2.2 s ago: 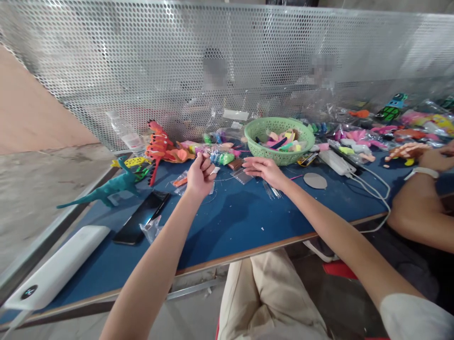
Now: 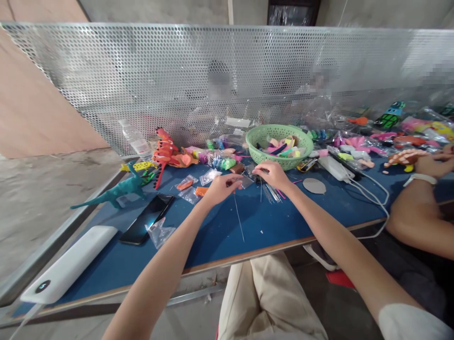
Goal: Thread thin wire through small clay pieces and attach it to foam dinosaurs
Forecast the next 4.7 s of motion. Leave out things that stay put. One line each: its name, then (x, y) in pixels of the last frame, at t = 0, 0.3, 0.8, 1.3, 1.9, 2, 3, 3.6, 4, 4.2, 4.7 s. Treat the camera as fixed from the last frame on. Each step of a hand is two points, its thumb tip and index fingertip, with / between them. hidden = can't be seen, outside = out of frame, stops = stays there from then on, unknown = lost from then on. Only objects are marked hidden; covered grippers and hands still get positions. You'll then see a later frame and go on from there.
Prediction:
thin silver wire: (241, 177) (241, 172) (239, 172) (237, 172) (230, 172) (229, 172) (235, 181) (234, 181) (240, 175) stops
left hand: (241, 182)/(244, 179) (239, 176)/(243, 175) (236, 176)/(240, 171) (232, 174)/(237, 170) (225, 169)/(229, 166) (225, 169)/(229, 166) (234, 181)/(242, 182) (222, 167)/(225, 160) (231, 182)/(231, 186) (235, 182)/(236, 183) (236, 174)/(235, 175)
right hand: (254, 171)/(255, 175) (252, 169)/(255, 175) (246, 172)/(248, 176) (244, 174)/(245, 178) (240, 184)/(243, 191) (238, 187)/(243, 194) (242, 189)/(250, 196) (245, 179)/(249, 187) (255, 166)/(257, 175) (254, 167)/(256, 176) (249, 170)/(250, 180)

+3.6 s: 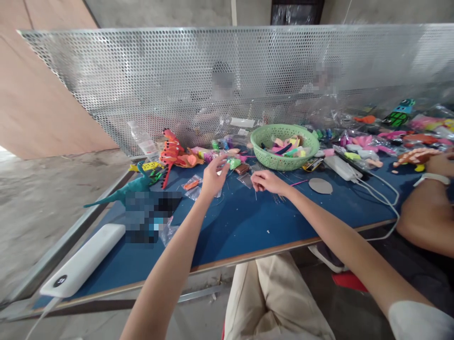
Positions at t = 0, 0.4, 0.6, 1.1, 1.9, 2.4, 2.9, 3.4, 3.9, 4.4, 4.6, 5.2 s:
thin silver wire: (240, 180) (246, 174) (248, 174) (248, 176) (243, 178) (243, 179) (243, 174) (250, 175) (249, 178) stops
left hand: (228, 167)/(231, 160) (237, 181)/(236, 186) (241, 181)/(242, 183) (242, 174)/(241, 174) (240, 171)/(239, 171) (240, 173)/(244, 175) (231, 174)/(237, 170) (240, 173)/(246, 172) (245, 174)/(252, 173) (247, 179)/(252, 173) (247, 178)/(250, 172) (243, 179)/(246, 173)
right hand: (251, 179)/(255, 186) (260, 166)/(263, 175) (260, 166)/(262, 175) (255, 170)/(256, 179) (250, 177)/(252, 179) (247, 182)/(249, 183) (249, 183)/(250, 186) (263, 159)/(260, 164) (259, 164)/(254, 170) (256, 168)/(252, 174) stops

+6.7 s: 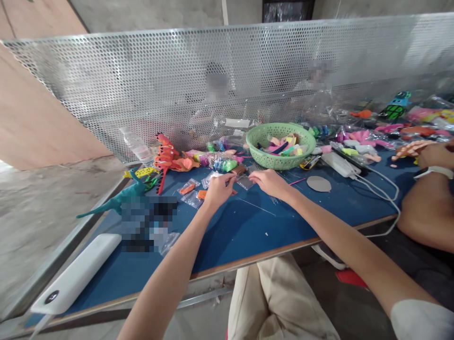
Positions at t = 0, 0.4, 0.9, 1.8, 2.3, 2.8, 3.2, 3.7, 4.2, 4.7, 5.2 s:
thin silver wire: (243, 199) (238, 199) (241, 197) (236, 200) (228, 199) (223, 176) (228, 168) (246, 170) (241, 171) (246, 170) (247, 171)
left hand: (235, 179)/(239, 178) (234, 179)/(238, 175) (236, 181)/(240, 179) (232, 178)/(237, 175) (223, 176)/(229, 174) (203, 166)/(204, 165) (230, 174)/(225, 173) (238, 173)/(240, 174) (243, 177)/(245, 178) (245, 178)/(247, 177) (244, 178)/(245, 172)
right hand: (252, 179)/(248, 181) (255, 177)/(249, 180) (251, 179)/(251, 181) (253, 184)/(253, 186) (252, 191)/(251, 196) (257, 172)/(256, 183) (242, 193)/(235, 179) (251, 172)/(248, 172) (246, 179)/(241, 179) (248, 176)/(246, 176) (247, 177)/(246, 178)

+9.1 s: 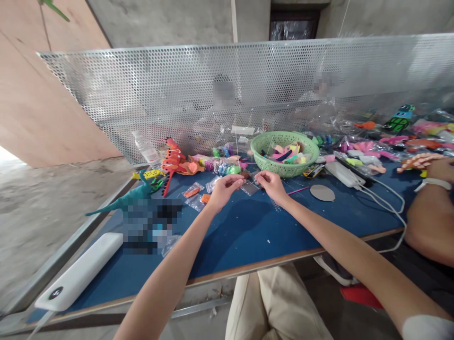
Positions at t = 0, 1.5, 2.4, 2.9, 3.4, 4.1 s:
right hand: (256, 176)/(257, 180) (254, 180)/(254, 183) (249, 189)/(248, 187) (248, 192)/(248, 192) (253, 179)/(253, 181) (259, 173)/(257, 178)

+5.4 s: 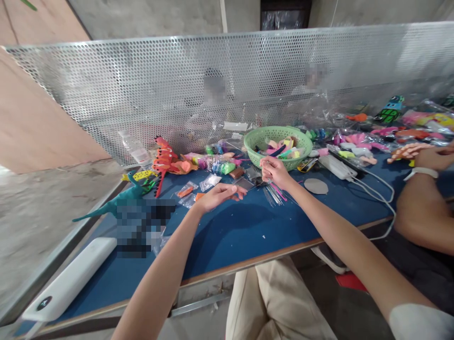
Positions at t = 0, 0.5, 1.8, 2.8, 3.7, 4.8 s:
left hand: (237, 189)/(245, 194) (237, 191)/(243, 198) (235, 197)/(234, 208) (235, 186)/(241, 193) (232, 193)/(231, 203) (239, 180)/(238, 184)
right hand: (262, 163)/(263, 166) (264, 164)/(264, 167) (269, 163)/(270, 174) (261, 177)/(259, 179) (265, 180)/(263, 183) (246, 179)/(243, 180)

